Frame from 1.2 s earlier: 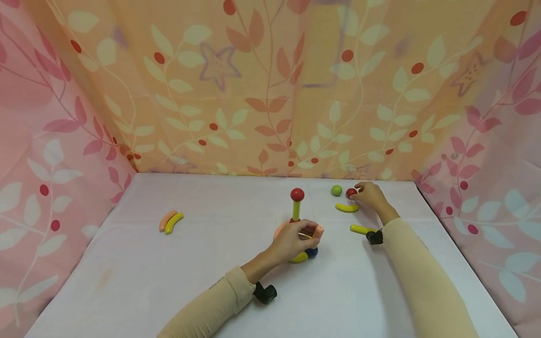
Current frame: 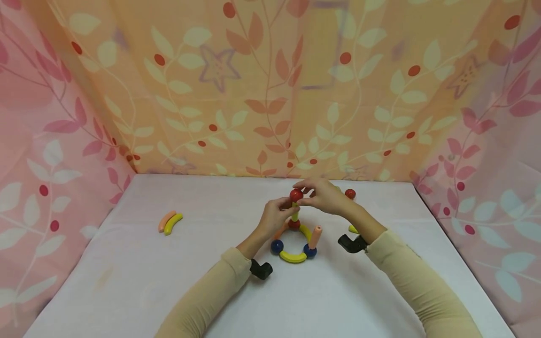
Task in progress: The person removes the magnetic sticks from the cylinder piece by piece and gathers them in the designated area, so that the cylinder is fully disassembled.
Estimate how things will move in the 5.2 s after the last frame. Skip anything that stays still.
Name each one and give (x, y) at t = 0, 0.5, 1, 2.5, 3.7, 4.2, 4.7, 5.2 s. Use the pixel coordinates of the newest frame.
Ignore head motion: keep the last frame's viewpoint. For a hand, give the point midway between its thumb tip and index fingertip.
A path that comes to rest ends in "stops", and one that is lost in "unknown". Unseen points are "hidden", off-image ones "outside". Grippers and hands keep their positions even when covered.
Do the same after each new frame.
red ball: (296, 195) (297, 197) (310, 170) (314, 189) stops
left hand: (298, 205) (299, 207) (300, 207) (300, 206) (300, 206) (298, 211) (296, 223) (297, 226)
right hand: (295, 196) (292, 197) (305, 171) (311, 189) (314, 189) (296, 203) (293, 209) (293, 210)

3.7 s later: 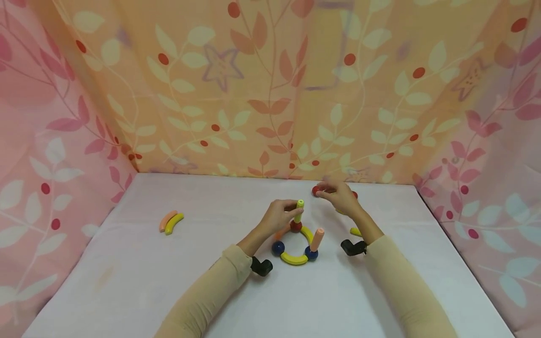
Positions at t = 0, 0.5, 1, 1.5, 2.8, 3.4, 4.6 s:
lime green straight stick: (298, 211) (299, 211) (298, 212) (298, 212) (330, 206) (347, 215) (364, 244)
left hand: (302, 208) (300, 212) (297, 225) stops
right hand: (316, 191) (298, 205) (295, 210) (295, 211) (327, 201) (343, 211) (361, 247)

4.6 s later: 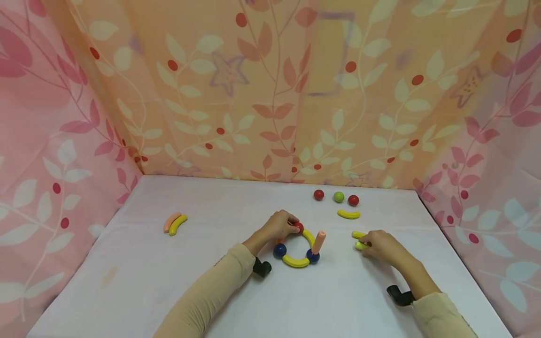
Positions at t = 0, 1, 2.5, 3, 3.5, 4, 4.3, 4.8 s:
peach straight stick: (319, 242) (319, 242) (317, 242) (319, 240) (319, 240) (332, 232) (347, 224) (363, 220)
left hand: (299, 228) (297, 224) (315, 258) stops
right hand: (362, 251) (356, 245) (316, 241) (317, 236) (316, 237) (328, 228) (345, 221) (359, 220)

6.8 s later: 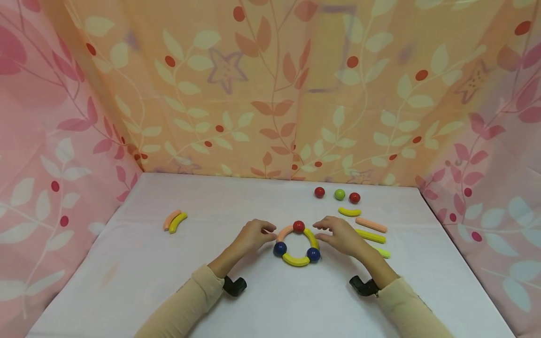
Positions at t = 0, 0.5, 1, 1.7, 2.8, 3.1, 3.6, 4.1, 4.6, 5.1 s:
yellow curved stick: (296, 262) (296, 262) (289, 260) (289, 263) (281, 251) (276, 242) stops
blue ball: (314, 254) hidden hidden hidden (299, 254) (291, 249) stops
blue ball: (280, 249) (280, 249) (281, 248) (282, 248) (279, 230) (282, 223) stops
red ball: (298, 226) (298, 226) (298, 226) (298, 226) (307, 227) (311, 229) stops
peach curved stick: (284, 232) (284, 232) (284, 232) (285, 230) (293, 223) (298, 221) stops
left hand: (276, 235) (280, 245) (282, 249) (282, 249) (280, 229) (284, 221) (279, 221) (273, 233) (275, 239) (274, 240)
right hand: (314, 234) (292, 255) (289, 263) (288, 267) (300, 256) (290, 253) (286, 252) stops

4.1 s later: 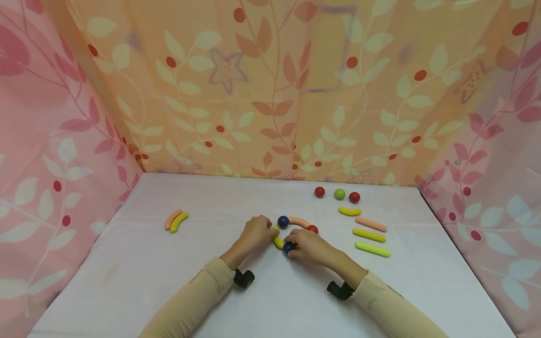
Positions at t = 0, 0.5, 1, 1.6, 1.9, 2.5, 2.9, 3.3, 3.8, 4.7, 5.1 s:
yellow curved stick: (277, 240) (277, 240) (277, 240) (278, 238) (281, 235) (276, 225) (257, 220) (242, 216) (206, 211) (190, 214) (191, 216)
left hand: (274, 233) (276, 238) (275, 239) (274, 233) (279, 229) (273, 218) (258, 214) (241, 211) (206, 207) (186, 218) (187, 220)

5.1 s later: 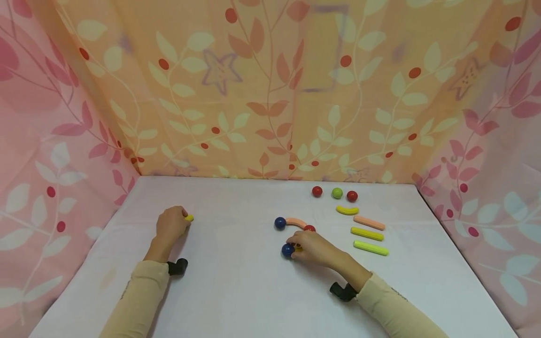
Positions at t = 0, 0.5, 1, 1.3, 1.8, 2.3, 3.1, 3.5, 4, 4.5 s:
blue ball: (287, 250) (287, 250) (287, 250) (288, 251) (289, 250) (288, 250) (284, 248) (279, 242) (272, 236) (267, 214)
left hand: (184, 222) (204, 215) (264, 239) (286, 248) (292, 251) (291, 252) (287, 251) (282, 245) (275, 237) (269, 214)

